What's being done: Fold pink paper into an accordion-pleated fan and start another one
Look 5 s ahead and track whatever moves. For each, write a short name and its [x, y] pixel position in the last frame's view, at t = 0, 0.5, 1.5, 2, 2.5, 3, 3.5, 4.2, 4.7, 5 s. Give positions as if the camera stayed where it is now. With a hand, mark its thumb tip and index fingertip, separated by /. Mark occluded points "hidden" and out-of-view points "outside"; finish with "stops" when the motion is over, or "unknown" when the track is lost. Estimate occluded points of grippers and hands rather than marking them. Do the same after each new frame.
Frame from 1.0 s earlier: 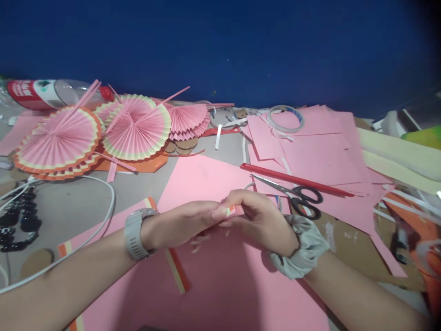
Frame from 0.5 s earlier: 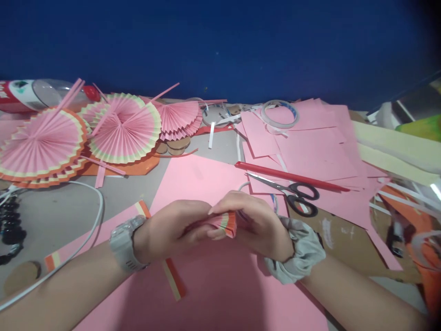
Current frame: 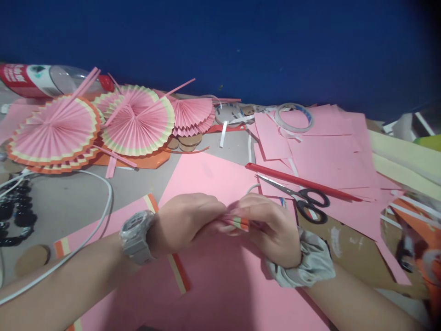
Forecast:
pink pleated half fan with orange and yellow rim: [226, 221] [227, 206] [228, 207] [230, 207] [236, 202] [240, 199] [237, 194] [225, 162] [217, 162] [224, 167]
left hand: [228, 223]/[221, 227] [222, 213]/[221, 210] [220, 213]/[231, 206] [218, 213]/[228, 208] [213, 204]/[221, 198] [218, 210]/[225, 191] [216, 187]/[210, 206] [209, 171]/[205, 176] [207, 168]/[206, 173] [211, 175]/[210, 173]
right hand: [235, 224]/[232, 218] [225, 224]/[228, 184] [246, 208]/[238, 204] [254, 209]/[250, 201] [257, 206]/[256, 195] [251, 214]/[261, 165] [242, 198]/[257, 155] [237, 190]/[236, 176] [246, 183]/[245, 180] [242, 187]/[242, 191]

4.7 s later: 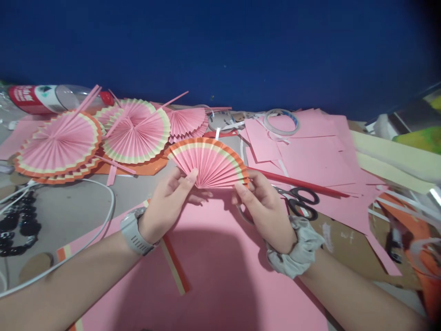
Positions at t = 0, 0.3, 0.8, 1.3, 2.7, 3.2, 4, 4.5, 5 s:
pink pleated half fan with orange and yellow rim: [209, 165] [215, 169] [211, 163] [221, 173] [261, 132] stops
pink paper sheet with orange and yellow edges: [123, 266] [123, 266] [123, 266] [123, 266] [123, 266] [123, 266] [238, 194] [238, 187] [232, 182]
left hand: [200, 170]/[200, 176] [203, 177]/[203, 175] [179, 159]/[181, 163] [185, 165]/[184, 162] [232, 238]/[237, 223] [243, 238]/[258, 234] [183, 175]/[165, 148] [193, 173]/[185, 148] [211, 189]/[201, 156]
right hand: [237, 183]/[236, 180] [233, 187]/[234, 191] [250, 179]/[256, 182] [248, 182]/[276, 137] [231, 219]/[225, 218] [151, 267]/[165, 217] [287, 181]/[286, 193] [288, 182]/[289, 185] [272, 193]/[272, 164]

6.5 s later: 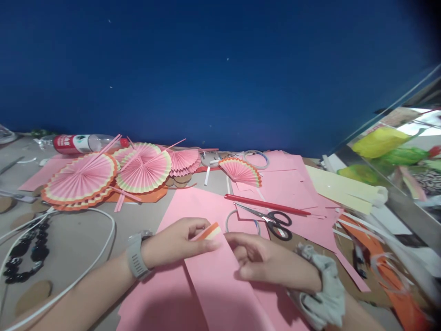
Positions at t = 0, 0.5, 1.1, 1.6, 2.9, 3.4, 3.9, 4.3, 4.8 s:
pink paper sheet with orange and yellow edges: [224, 290] [213, 249] [215, 246] [208, 244] [207, 236] [205, 237] [203, 242] [202, 243] [199, 244]
left hand: [219, 243]/[208, 244] [209, 217]/[204, 224] [213, 227]/[206, 235] [210, 218]/[209, 228] [210, 218]/[206, 231] [209, 220]/[204, 232] [210, 219]/[205, 231] [208, 217]/[205, 232] [208, 218]/[201, 232]
right hand: [239, 270]/[216, 243] [222, 236]/[214, 223] [228, 220]/[232, 233] [227, 220]/[232, 233] [229, 221]/[233, 233] [227, 224]/[233, 235] stops

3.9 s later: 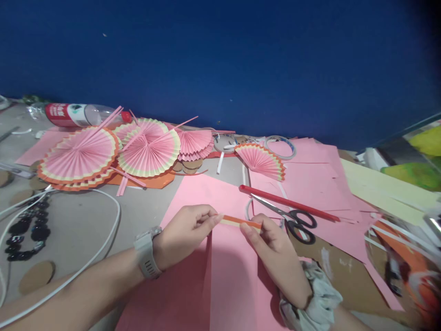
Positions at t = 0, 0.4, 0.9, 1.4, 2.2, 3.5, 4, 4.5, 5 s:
pink paper sheet with orange and yellow edges: [235, 277] [234, 278] [234, 280] [238, 286] [229, 281] [231, 298] [234, 295] [236, 297] [231, 289]
left hand: [225, 216]/[218, 229] [223, 214]/[217, 229] [223, 215]/[214, 229] [223, 215]/[214, 230] [213, 208]/[205, 225] [219, 231]/[218, 242] [220, 230]/[220, 241] [220, 230]/[216, 242] [217, 215]/[211, 228]
right hand: [242, 224]/[250, 235] [242, 225]/[251, 237] [243, 224]/[250, 238] [259, 217]/[263, 237] [252, 225]/[264, 246] [265, 236]/[263, 254] [267, 237]/[265, 254] [264, 235]/[262, 249] [250, 223]/[262, 242]

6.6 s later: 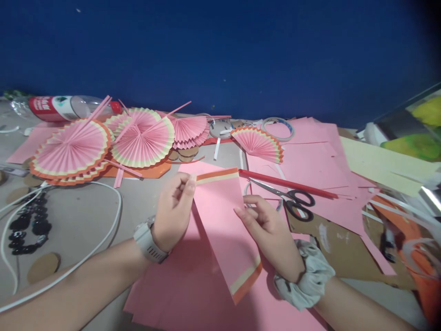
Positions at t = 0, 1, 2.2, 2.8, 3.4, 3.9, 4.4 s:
pink paper sheet with orange and yellow edges: [226, 228] [219, 210] [218, 183] [212, 177] [213, 206] [215, 260] [209, 236]
left hand: [192, 179]/[195, 191] [187, 169]/[187, 182] [218, 199]/[205, 231] [214, 190]/[202, 219] [192, 179]/[173, 153] [240, 232]/[227, 243] [217, 199]/[200, 212]
right hand: [239, 209]/[239, 206] [235, 212]/[251, 222] [245, 203]/[252, 220] [249, 202]/[239, 190] [242, 213]/[245, 241] [238, 234]/[239, 242] [258, 202]/[261, 218]

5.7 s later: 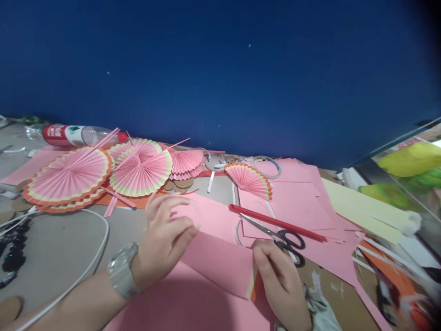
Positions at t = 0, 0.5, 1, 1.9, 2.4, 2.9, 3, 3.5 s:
pink paper sheet with orange and yellow edges: [217, 260] [215, 253] [225, 226] [203, 245] [209, 249] [198, 261] [201, 267] [198, 288]
left hand: [191, 224]/[194, 229] [182, 205]/[184, 216] [197, 218]/[190, 227] [177, 224]/[202, 201] [213, 239]/[217, 223] [200, 226]/[204, 223] [203, 227]/[203, 223] [201, 229]/[206, 235]
right hand: [256, 249]/[256, 266] [251, 257]/[247, 249] [252, 236]/[256, 246] [237, 298]/[219, 280] [212, 286]/[214, 243] [182, 282]/[182, 276] [186, 289]/[183, 294] [203, 262]/[194, 272]

